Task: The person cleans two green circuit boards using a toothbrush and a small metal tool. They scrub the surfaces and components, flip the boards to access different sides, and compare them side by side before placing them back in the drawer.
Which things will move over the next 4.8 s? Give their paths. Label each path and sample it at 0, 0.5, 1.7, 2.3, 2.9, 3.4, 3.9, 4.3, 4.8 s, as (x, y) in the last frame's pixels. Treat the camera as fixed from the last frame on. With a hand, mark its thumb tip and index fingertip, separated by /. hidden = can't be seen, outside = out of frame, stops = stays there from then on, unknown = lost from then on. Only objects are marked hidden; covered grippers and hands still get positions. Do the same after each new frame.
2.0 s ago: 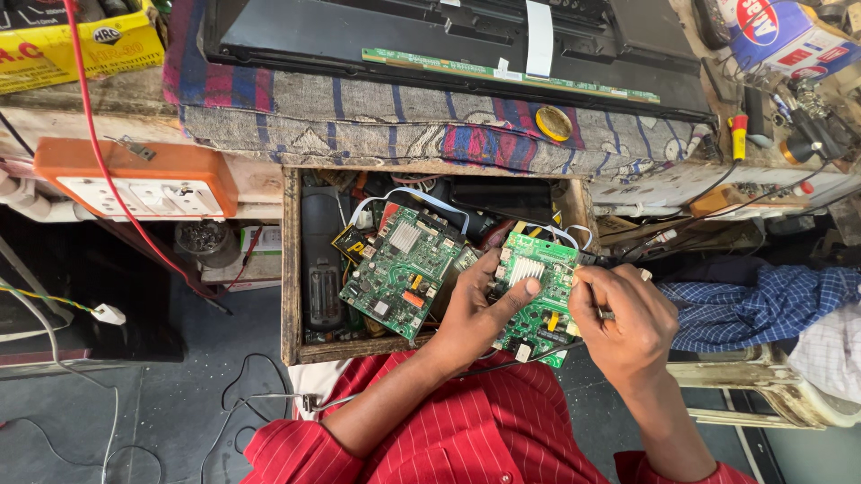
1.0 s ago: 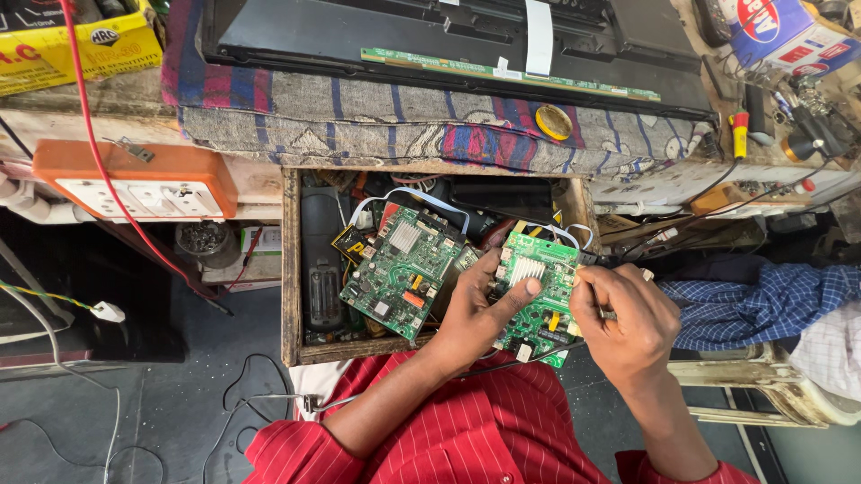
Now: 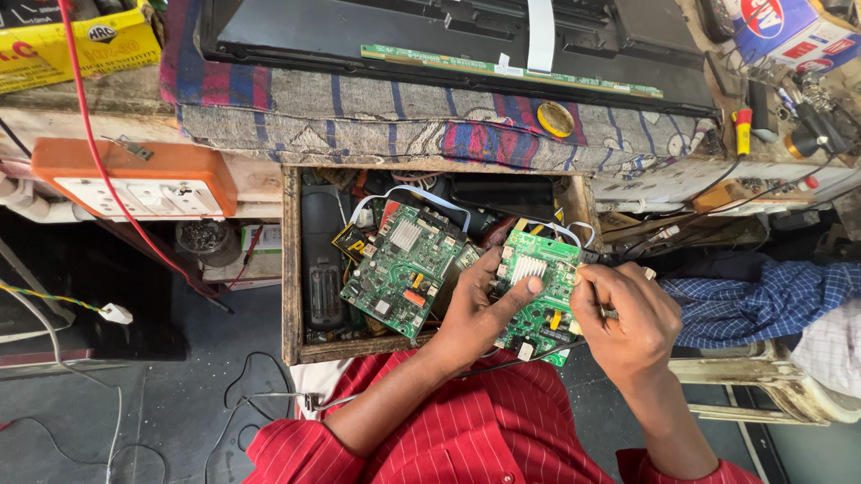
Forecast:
small metal tool: (607, 312) (606, 312) (598, 309) (590, 284) (574, 281) (574, 280) (567, 283) stops
left hand: (537, 283)/(539, 257) (536, 283)/(537, 257) (540, 285)/(539, 264) (539, 287)/(535, 268) (537, 286)/(536, 266) (537, 287)/(537, 264) (535, 291)/(538, 272) stops
right hand: (583, 275)/(588, 265) (583, 276)/(588, 265) (583, 274)/(583, 267) (592, 290)/(601, 279) (575, 284)/(583, 271) (579, 281)/(587, 271) (574, 285)/(577, 275) stops

